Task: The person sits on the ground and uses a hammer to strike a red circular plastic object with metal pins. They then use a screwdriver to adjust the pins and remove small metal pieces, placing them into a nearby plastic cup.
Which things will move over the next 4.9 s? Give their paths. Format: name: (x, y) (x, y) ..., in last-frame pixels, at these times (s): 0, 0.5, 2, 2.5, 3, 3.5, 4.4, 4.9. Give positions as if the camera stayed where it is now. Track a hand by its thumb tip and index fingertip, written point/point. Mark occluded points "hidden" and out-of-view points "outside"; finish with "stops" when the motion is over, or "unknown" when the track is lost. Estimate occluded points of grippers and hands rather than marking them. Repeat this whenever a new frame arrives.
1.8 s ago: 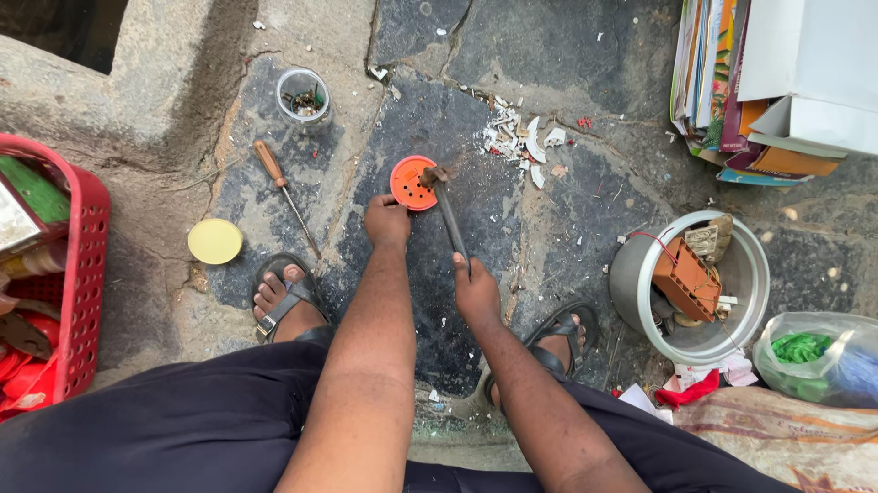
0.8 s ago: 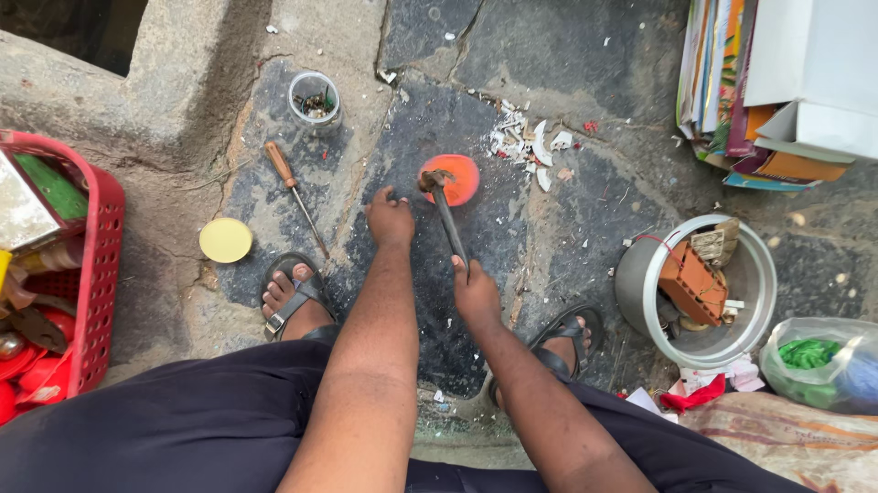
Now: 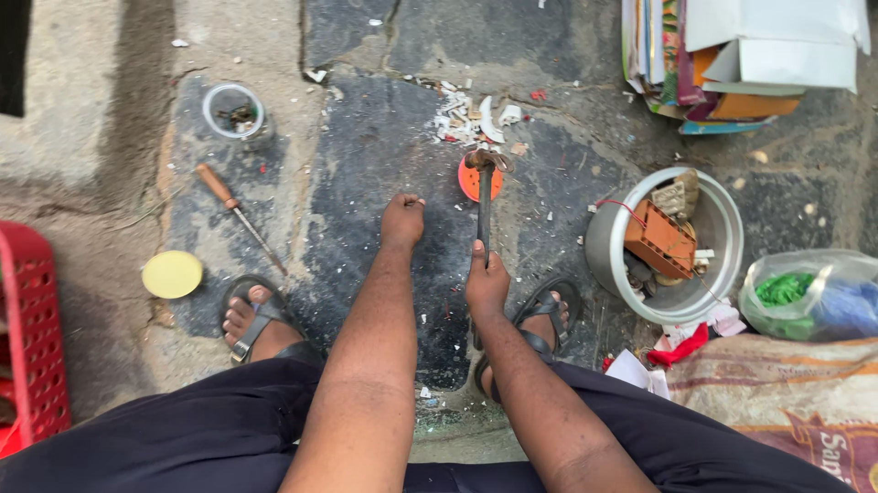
red round plastic disc with metal pins: (479, 177) (475, 170) (374, 176) (372, 171) (367, 169) (359, 170) (365, 171) (341, 174)
claw hammer: (484, 230) (497, 230) (416, 224) (445, 185) (435, 186) (427, 213) (411, 209) (409, 221)
left hand: (422, 201)/(415, 200) (460, 182)/(450, 177) (363, 194)/(362, 194) (362, 189)/(359, 194) (357, 189)/(354, 194) (349, 190)/(343, 192) (355, 191)/(350, 193) (336, 192)/(326, 194)
right hand: (478, 243)/(476, 268) (492, 239)/(486, 261) (419, 240)/(423, 267) (441, 211)/(433, 229) (433, 206)/(433, 229) (423, 222)/(434, 240) (410, 216)/(410, 241) (412, 234)/(412, 261)

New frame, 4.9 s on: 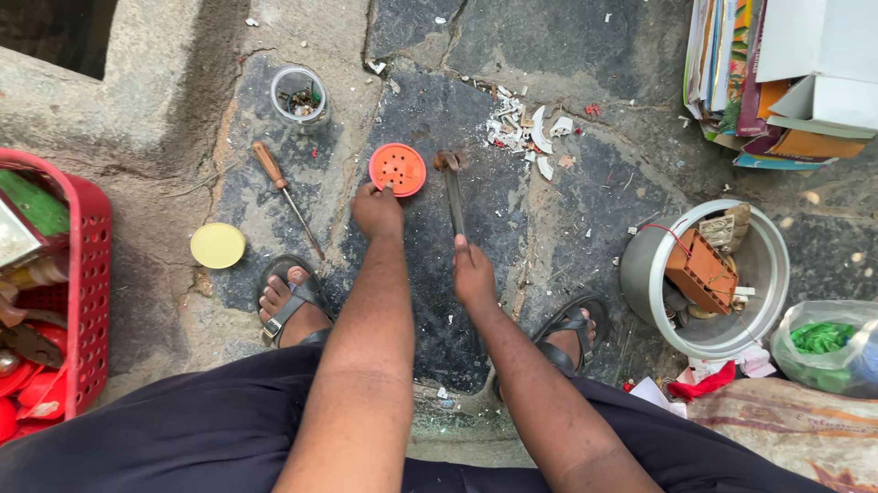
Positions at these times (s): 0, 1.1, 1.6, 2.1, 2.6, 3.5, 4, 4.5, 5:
red round plastic disc with metal pins: (397, 170) (418, 201) (426, 202) (444, 195) (444, 193) (444, 193) (444, 193) (448, 193) (434, 180)
claw hammer: (458, 226) (469, 235) (476, 238) (504, 236) (493, 244) (487, 246) stops
small metal piece: hidden hidden hidden hidden (389, 203) (352, 171) (330, 145) hidden hidden
left hand: (387, 187)/(378, 187) (389, 190)/(378, 180) (412, 199)/(404, 194) (446, 232)/(448, 224) (398, 205)/(392, 194) (358, 159)/(353, 155) (338, 133)/(330, 116) (447, 211)/(432, 184) (424, 197)/(422, 182)
right hand: (460, 239)/(456, 265) (469, 242)/(468, 266) (477, 242)/(469, 266) (512, 230)/(493, 253) (493, 241)/(486, 265) (488, 243)/(480, 267) (486, 242)/(478, 268) (483, 245)/(475, 270) (481, 248)/(473, 272)

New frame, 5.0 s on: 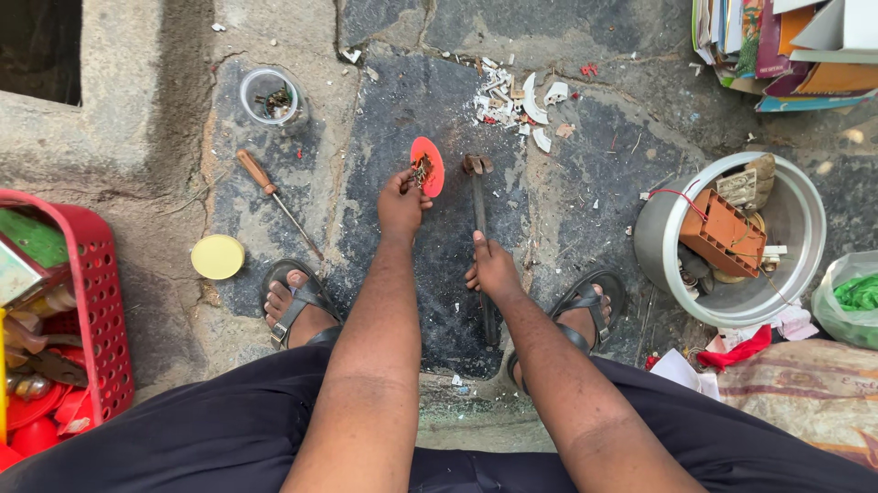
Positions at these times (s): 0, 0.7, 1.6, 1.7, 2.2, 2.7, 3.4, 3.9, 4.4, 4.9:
red round plastic disc with metal pins: (427, 167) (425, 169) (430, 175) (430, 175) (418, 177) (417, 175) (415, 178) (411, 168) (394, 146) (387, 132)
claw hammer: (481, 233) (492, 230) (487, 232) (487, 233) (490, 228) (467, 222) (460, 219) (466, 215) stops
left hand: (416, 186)/(414, 171) (417, 197)/(408, 172) (415, 201)/(412, 177) (417, 200)/(413, 175) (413, 201)/(405, 173) (412, 194)/(395, 190) (412, 195)/(403, 196) (409, 184)/(399, 177) (402, 177)/(393, 160) (401, 199)/(394, 189)
right hand: (478, 233)/(474, 258) (484, 234)/(490, 256) (481, 234)/(492, 250) (480, 234)/(492, 251) (486, 228)/(490, 250) (462, 227)/(469, 249) (456, 225)/(461, 246) (462, 223)/(470, 242) stops

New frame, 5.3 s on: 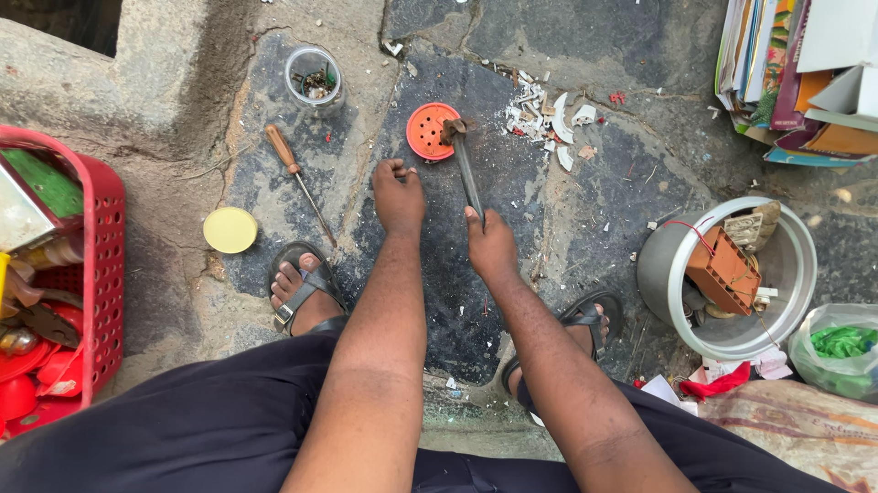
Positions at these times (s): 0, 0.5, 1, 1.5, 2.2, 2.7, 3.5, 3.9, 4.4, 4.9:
red round plastic disc with metal pins: (434, 131) (434, 131) (434, 131) (434, 131) (434, 131) (621, 2) (604, 31) (497, 192) (465, 189) (467, 184)
claw hammer: (475, 204) (462, 212) (499, 194) (482, 226) (558, 164) (572, 160) (580, 161) (536, 231) (515, 244) (502, 233)
small metal piece: (401, 173) (387, 169) hidden hidden hidden hidden (508, 101) (458, 198) hidden hidden
left hand: (413, 173)/(402, 166) (398, 164)/(379, 160) (411, 172)/(393, 166) (411, 166)/(394, 162) (479, 134)/(466, 122) (539, 98)/(549, 66) (511, 69)/(517, 79) (452, 173)/(457, 172) (440, 177)/(441, 169) (426, 190)/(437, 184)
right hand: (468, 209)/(474, 228) (458, 221)/(470, 237) (494, 205)/(497, 224) (479, 231)/(488, 246) (541, 154)/(542, 172) (555, 157)/(553, 170) (565, 155)/(559, 163) (521, 218)/(525, 237) (501, 236)/(508, 254) (486, 230)/(493, 247)

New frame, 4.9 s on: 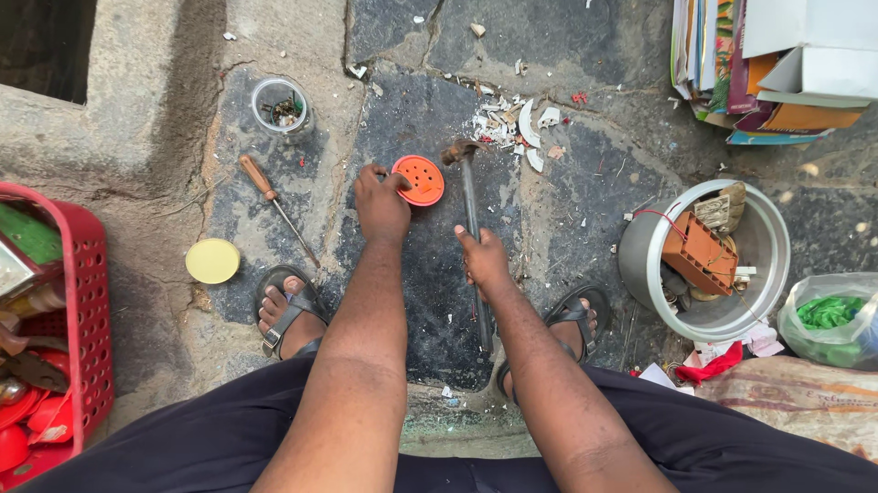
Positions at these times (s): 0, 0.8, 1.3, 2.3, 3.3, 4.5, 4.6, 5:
claw hammer: (473, 230) (458, 227) (463, 229) (457, 218) (459, 232) (480, 199) (460, 213) (453, 223)
left hand: (396, 196)/(406, 189) (411, 190)/(411, 202) (412, 185)/(410, 199) (400, 189)/(398, 195) stops
right hand: (457, 228)/(466, 244) (452, 234)/(461, 257) (457, 233)/(462, 254) (455, 226)/(461, 245) (453, 240)/(469, 249) (470, 211)/(476, 218) (452, 225)/(465, 233) (448, 230)/(463, 241)

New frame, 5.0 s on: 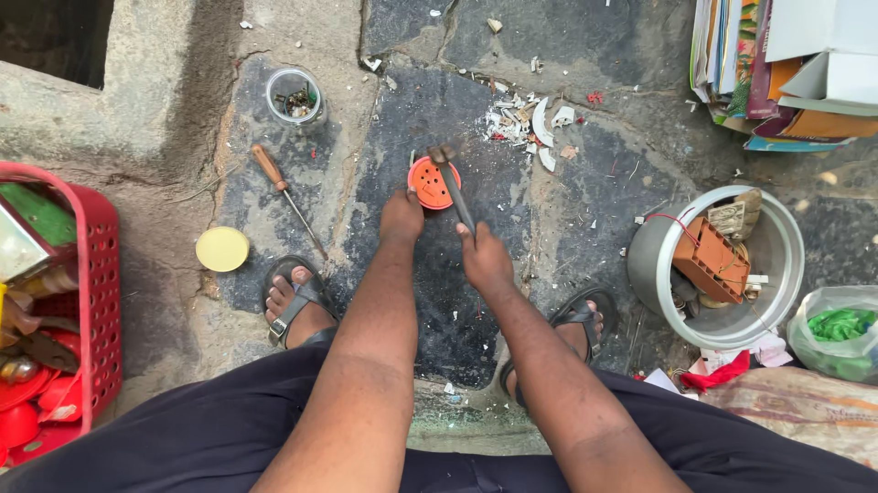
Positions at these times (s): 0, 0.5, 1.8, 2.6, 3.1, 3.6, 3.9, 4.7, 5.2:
red round plastic disc with metal pins: (434, 182) (431, 172) (414, 168) (384, 165) (398, 146) (471, 164) (507, 187) (523, 196) (521, 204)
claw hammer: (466, 220) (472, 219) (464, 228) (454, 220) (479, 231) (489, 249) (515, 282) stops
left hand: (410, 189)/(407, 197) (419, 187)/(417, 194) (399, 183)/(394, 192) (371, 183)/(366, 197) (389, 173)/(382, 167) (451, 188)/(447, 184) (482, 216)/(481, 212) (533, 248)/(519, 208) (507, 225)/(502, 208)
right hand: (461, 227)/(474, 239) (467, 226)/(480, 242) (459, 237)/(472, 251) (449, 227)/(464, 240) (472, 241)/(481, 253) (487, 265)/(498, 252) (522, 217)/(506, 223) (540, 209)/(521, 201) (538, 213)/(519, 206)

